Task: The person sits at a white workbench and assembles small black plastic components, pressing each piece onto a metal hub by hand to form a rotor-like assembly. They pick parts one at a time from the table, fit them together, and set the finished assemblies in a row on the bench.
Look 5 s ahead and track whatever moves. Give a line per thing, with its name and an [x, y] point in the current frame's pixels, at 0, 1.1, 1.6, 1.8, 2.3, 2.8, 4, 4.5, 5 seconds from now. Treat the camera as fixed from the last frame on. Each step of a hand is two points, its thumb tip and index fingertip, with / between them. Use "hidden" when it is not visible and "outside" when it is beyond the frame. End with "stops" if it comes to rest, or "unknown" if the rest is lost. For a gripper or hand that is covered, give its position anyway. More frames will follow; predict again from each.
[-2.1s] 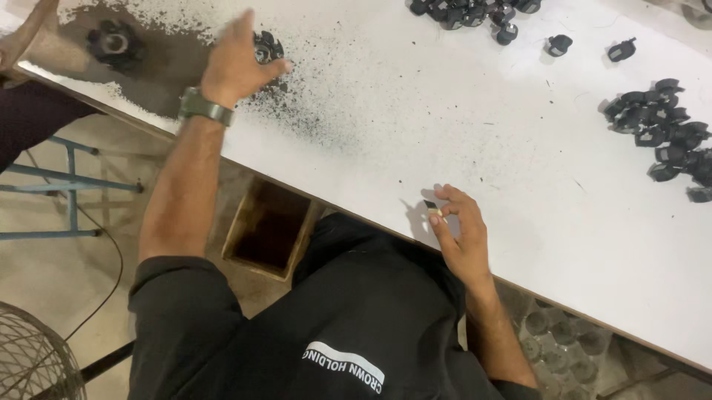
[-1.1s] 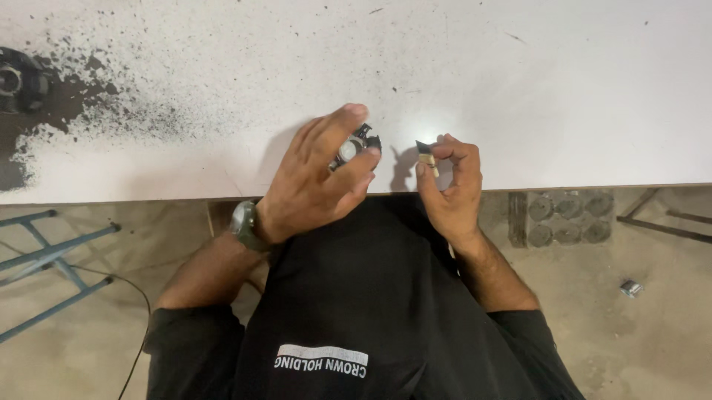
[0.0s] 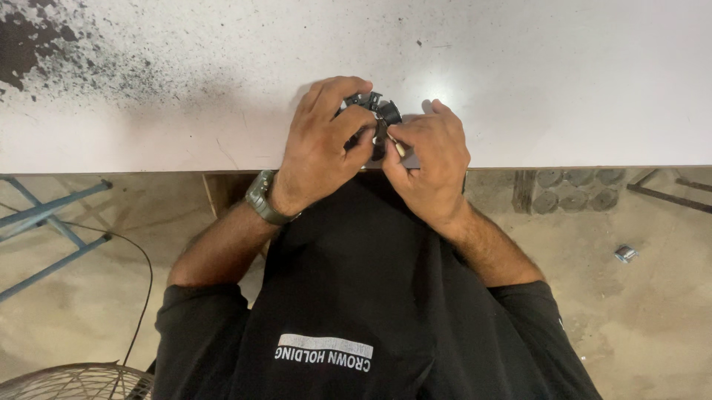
small blade with taped handle: [397, 146] [381, 170] [412, 159] [406, 154] [400, 167] [395, 177] [535, 107] [497, 131] [419, 144]
black stator ring with metal hub: [373, 126] [367, 137] [374, 141] [373, 140] [373, 147] [375, 143] [640, 17] stops
black stator ring with metal hub: outside outside outside outside outside hidden hidden [339, 95] [373, 109]
left hand: [370, 131]/[369, 121] [355, 154]/[348, 150] [365, 139]/[363, 132] [369, 153]/[374, 141] [366, 147]/[364, 138] [357, 156]/[358, 148] unknown
right hand: [390, 140]/[395, 130] [377, 166]/[380, 161] [402, 152]/[412, 147] [401, 150]/[409, 145] [388, 160]/[395, 156] [385, 165]/[391, 166] [526, 113]/[545, 105] [496, 137]/[514, 128] [411, 142]/[424, 132]

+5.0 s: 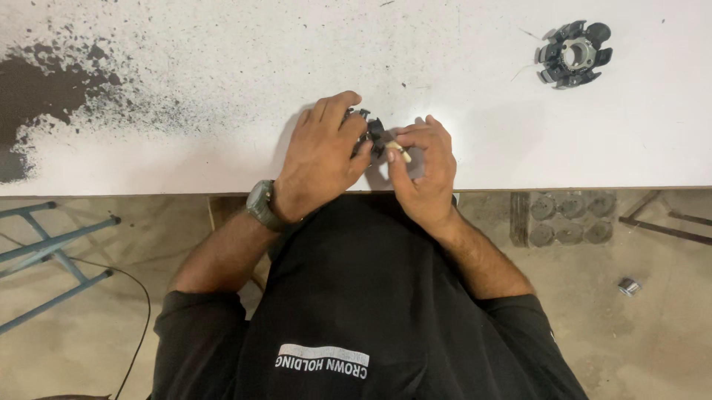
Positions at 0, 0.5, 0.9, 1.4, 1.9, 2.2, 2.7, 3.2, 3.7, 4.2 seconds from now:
small blade with taped handle: [398, 150] [384, 154] [382, 158] [377, 167] [377, 167] [376, 168] [371, 169] [381, 162] [376, 156] [377, 174]
black stator ring with metal hub: [365, 136] [360, 139] [358, 141] [347, 148] [349, 149] [350, 148] [339, 154] [352, 156] [354, 163] [358, 158]
left hand: [367, 147]/[364, 128] [359, 148]/[357, 137] [358, 149]/[352, 144] [351, 150]/[348, 146] [355, 153]/[350, 150] [352, 152]/[346, 150] [345, 154]/[339, 147] [346, 149]/[341, 135] [344, 159]/[347, 151] [341, 154]/[343, 144]
right hand: [392, 149]/[402, 139] [378, 151]/[380, 141] [375, 155]/[380, 144] [370, 163]/[372, 153] [369, 163]/[374, 155] [369, 165]/[373, 156] [367, 165]/[369, 159] [373, 158]/[377, 152] [371, 160]/[375, 153] [366, 167]/[371, 162]

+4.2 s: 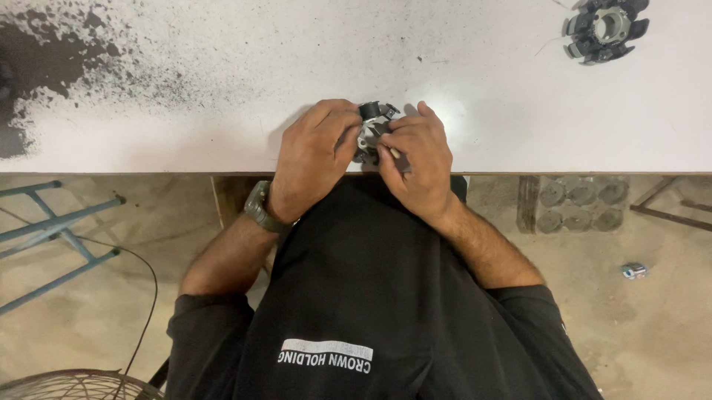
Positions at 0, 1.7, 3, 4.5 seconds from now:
small blade with taped handle: [392, 151] [534, 77] [393, 141] [398, 138]
black stator ring with metal hub: [374, 132] [522, 77] [543, 68] [543, 68]
black stator ring with metal hub: [3, 81] hidden [361, 119] [368, 137]
right hand: [380, 144]/[385, 138] [535, 91]/[543, 85] [387, 136]/[389, 127] [390, 134]/[399, 127]

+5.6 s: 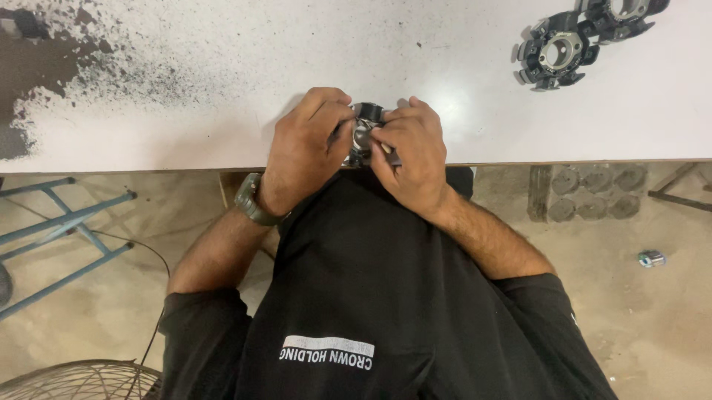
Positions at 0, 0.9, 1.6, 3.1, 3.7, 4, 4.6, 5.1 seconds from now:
small blade with taped handle: [385, 147] [385, 146] [383, 148] [700, 91] outside outside outside outside
black stator ring with metal hub: [364, 133] [368, 130] [366, 130] hidden outside stops
left hand: [349, 123]/[349, 113] [350, 127]/[345, 121] [351, 137]/[344, 116] [465, 134]/[493, 82] outside outside outside outside
right hand: [374, 142]/[378, 135] [374, 140]/[379, 135] [376, 140]/[377, 136] [693, 99]/[694, 101] outside outside outside outside

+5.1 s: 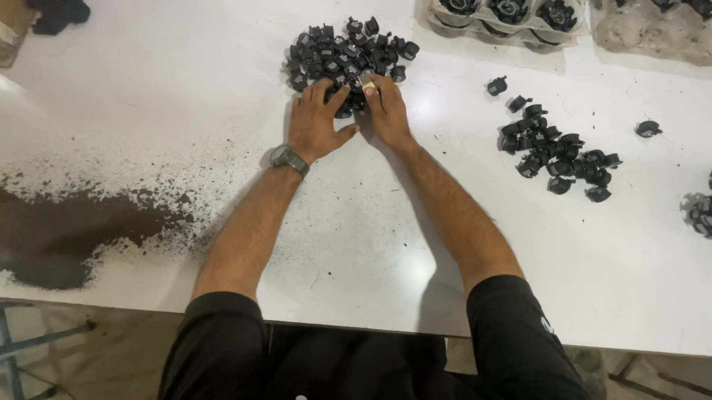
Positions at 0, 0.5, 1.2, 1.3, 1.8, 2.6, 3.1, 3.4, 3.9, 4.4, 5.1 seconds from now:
small blade with taped handle: [366, 84] [395, 200] [452, 282] [448, 286] [407, 295] [408, 299] [400, 332] [400, 336] [397, 338] [401, 321] [406, 298]
bunch of small black coil pieces: [347, 98] [375, 217] [372, 245] stops
small black coil piece: hidden hidden [381, 261] [383, 261] [389, 307] [389, 309] [389, 309] [389, 307] [389, 308] [387, 308] [394, 312]
left hand: [366, 123]/[356, 73] [377, 246]/[386, 219] [390, 292]/[369, 262] [396, 278]/[376, 249] [382, 302]/[382, 290] [370, 320]/[370, 316] [379, 320]/[379, 315] [377, 320]/[379, 317] [378, 318]/[378, 314] [375, 316]/[376, 314] [385, 306]/[382, 305]
right hand: [360, 64]/[359, 65] [394, 191]/[394, 192] [456, 288]/[463, 284] [448, 295]/[453, 288] [390, 316]/[403, 302] [390, 320]/[404, 310] [394, 328]/[400, 325] [392, 327]/[397, 325] [392, 329]/[395, 328] [392, 325]/[391, 328] [386, 321]/[398, 304]

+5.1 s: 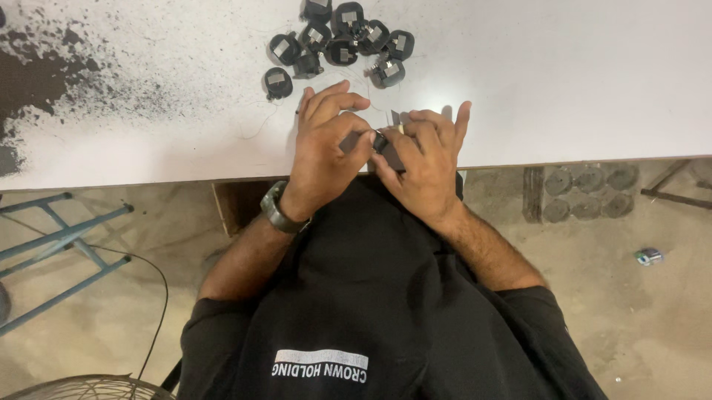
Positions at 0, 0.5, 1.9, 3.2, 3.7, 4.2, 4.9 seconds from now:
small blade with taped handle: [397, 123] [398, 127] [391, 175] [399, 123] [387, 131] [398, 129] [388, 186]
small black coil piece: [379, 141] [379, 144] [377, 145] [554, 46] stops
small black coil piece: [340, 51] [340, 51] [340, 51] [377, 146] [372, 156] stops
left hand: [369, 136]/[365, 134] [361, 149]/[358, 145] [360, 153]/[355, 149] [376, 160]/[373, 136] [363, 172]/[367, 138] [351, 183]/[341, 166] [362, 166]/[359, 159]
right hand: [375, 155]/[386, 131] [373, 159]/[387, 138] [385, 169]/[388, 163] [379, 166]/[388, 132] [377, 172]/[380, 143] [380, 165]/[387, 144] [382, 177]/[384, 173]

